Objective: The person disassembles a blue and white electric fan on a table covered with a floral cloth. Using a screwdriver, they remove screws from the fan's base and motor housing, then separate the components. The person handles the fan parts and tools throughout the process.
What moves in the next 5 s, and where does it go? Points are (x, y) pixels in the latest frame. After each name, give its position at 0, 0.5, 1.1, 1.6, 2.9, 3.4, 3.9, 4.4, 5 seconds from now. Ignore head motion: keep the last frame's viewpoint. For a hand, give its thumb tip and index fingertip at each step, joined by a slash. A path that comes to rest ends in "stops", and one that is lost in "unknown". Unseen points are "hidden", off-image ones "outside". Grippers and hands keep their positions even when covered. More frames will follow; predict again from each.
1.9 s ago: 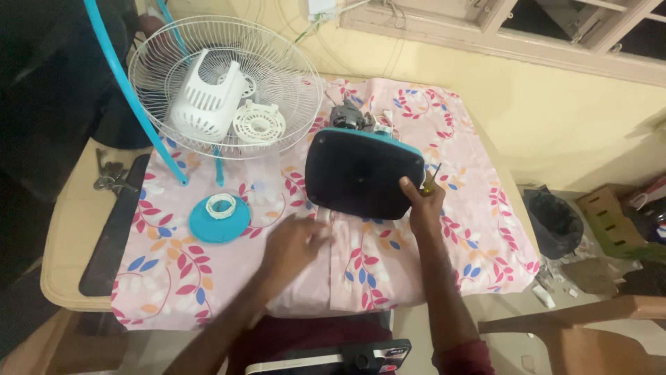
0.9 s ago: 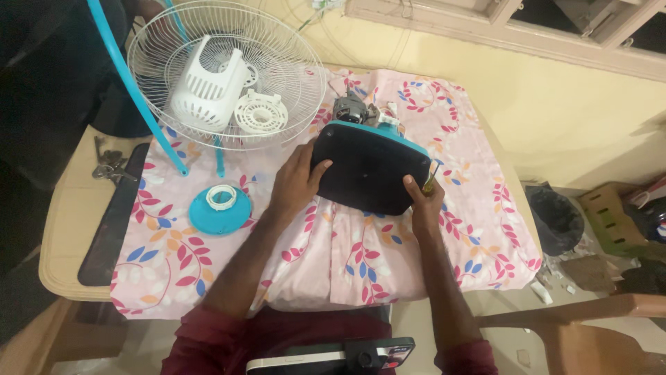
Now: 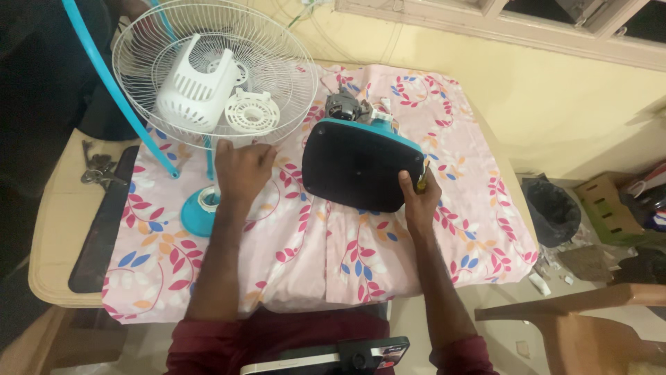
blue fan base with black bottom plate: (363, 165) (363, 165) (362, 164) (363, 164) (367, 164) (366, 163) (344, 156) (338, 148) (338, 148)
yellow-handled screwdriver: (423, 179) (422, 179) (421, 177) (422, 177) (423, 177) (422, 179) (396, 200) (461, 208) (438, 201)
left hand: (278, 148)/(268, 155) (221, 193)/(214, 183) (185, 198)/(199, 183) (194, 199)/(203, 181) (341, 162)/(318, 139) (341, 163)/(314, 138) (310, 141)/(298, 132) (299, 134)/(294, 130) (299, 136)/(295, 131)
right hand: (403, 171)/(405, 166) (402, 171)/(404, 167) (401, 170)/(403, 168) (401, 170)/(403, 168) (405, 168)/(404, 163) (405, 169)/(407, 161) (375, 200)/(387, 175) (446, 207)/(448, 199) (427, 203)/(428, 197)

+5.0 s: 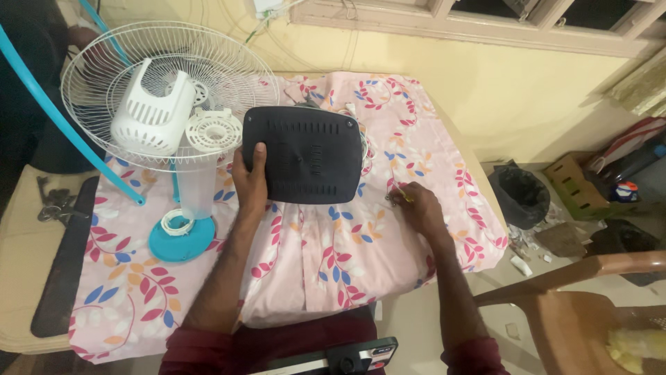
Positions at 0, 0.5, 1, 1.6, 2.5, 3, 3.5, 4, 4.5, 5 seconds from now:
blue fan base with black bottom plate: (302, 154) (308, 167) (316, 173) (332, 151) (321, 174) (347, 162) (386, 147) (413, 136) (391, 136) (337, 159)
yellow-handled screwdriver: (406, 195) (425, 188) (375, 201) (391, 158) (383, 186) (406, 161) hidden hidden hidden (398, 156)
left hand: (260, 146)/(258, 141) (270, 152)/(261, 145) (275, 181)/(270, 146) (294, 168)/(277, 135) (288, 189)/(283, 155) (300, 195)/(295, 156) (321, 216)/(308, 183) (302, 182)/(303, 169) (297, 195)/(294, 182) (294, 183)/(295, 151)
right hand: (396, 198)/(396, 192) (420, 201)/(423, 188) (348, 209)/(357, 185) (364, 167)/(371, 150) (363, 203)/(371, 166) (396, 156)/(386, 151) (431, 139)/(414, 134) (449, 134)/(431, 124) (435, 137)/(418, 126) (385, 154)/(377, 146)

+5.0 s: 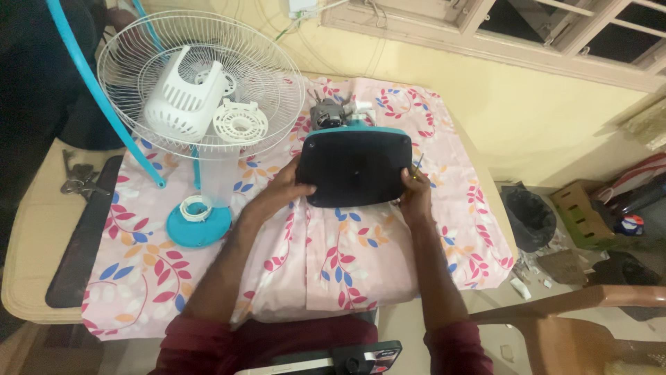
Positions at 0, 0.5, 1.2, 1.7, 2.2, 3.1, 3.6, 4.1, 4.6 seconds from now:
yellow-handled screwdriver: (415, 171) (389, 193) (327, 211) (328, 215) (328, 215) (328, 216) (324, 212) (318, 212) (318, 211)
left hand: (311, 187)/(315, 156) (315, 166)/(309, 154) (318, 175)/(318, 171) (314, 173)/(317, 167) (313, 173)/(318, 168) (313, 174)/(317, 167) (313, 175)/(314, 168) stops
right hand: (403, 168)/(396, 159) (386, 201)/(387, 193) (329, 220)/(336, 217) (330, 221)/(334, 219) (330, 219)/(335, 222) (329, 219)/(336, 222) (326, 216)/(332, 222) (314, 216)/(328, 208) (314, 211)/(322, 211)

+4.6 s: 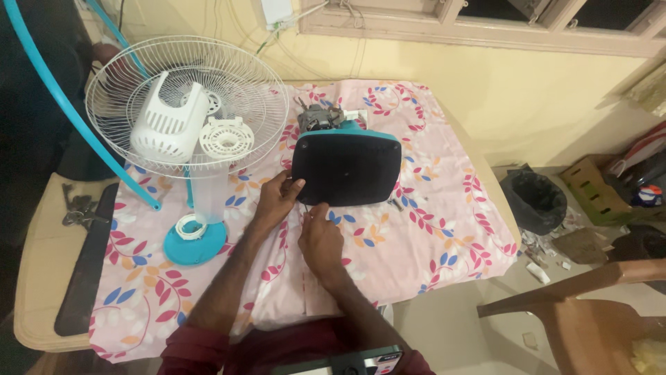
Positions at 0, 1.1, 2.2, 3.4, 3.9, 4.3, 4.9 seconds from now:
yellow-handled screwdriver: (309, 216) (329, 225) (324, 220) (329, 223) stops
left hand: (302, 181)/(300, 174) (320, 187)/(318, 179) stops
right hand: (306, 216)/(314, 215) (327, 226)/(330, 222) (325, 224)/(324, 218) (330, 228)/(329, 222) stops

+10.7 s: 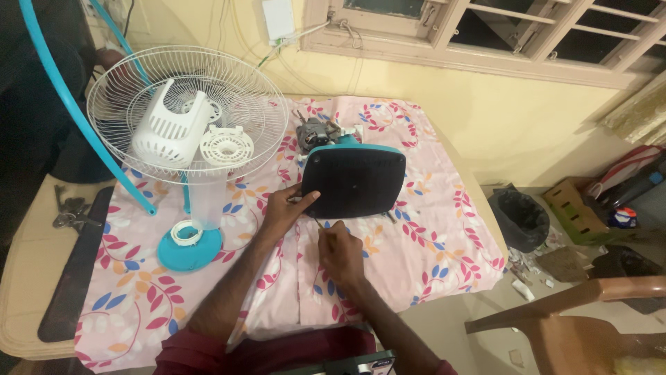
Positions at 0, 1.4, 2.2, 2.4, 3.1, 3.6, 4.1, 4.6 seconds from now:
blue fan base with black bottom plate: (353, 182) (353, 182) (353, 181) (354, 181) (339, 179) stops
yellow-handled screwdriver: (324, 230) (326, 225) (329, 232) (335, 232) (410, 199) (403, 184) (404, 177) (402, 175)
left hand: (316, 195)/(315, 187) (316, 194)/(315, 188) (316, 194)/(315, 186) (316, 193)/(315, 187) (303, 185)/(296, 169) (307, 188)/(299, 175) (313, 193)/(299, 166) (313, 191)/(299, 164)
right hand: (321, 232)/(331, 235) (322, 224)/(326, 219) (325, 230)/(325, 224) (329, 228)/(331, 222) (404, 192)/(411, 186) (403, 184)/(405, 181) (403, 174)/(406, 179) (396, 172)/(397, 169)

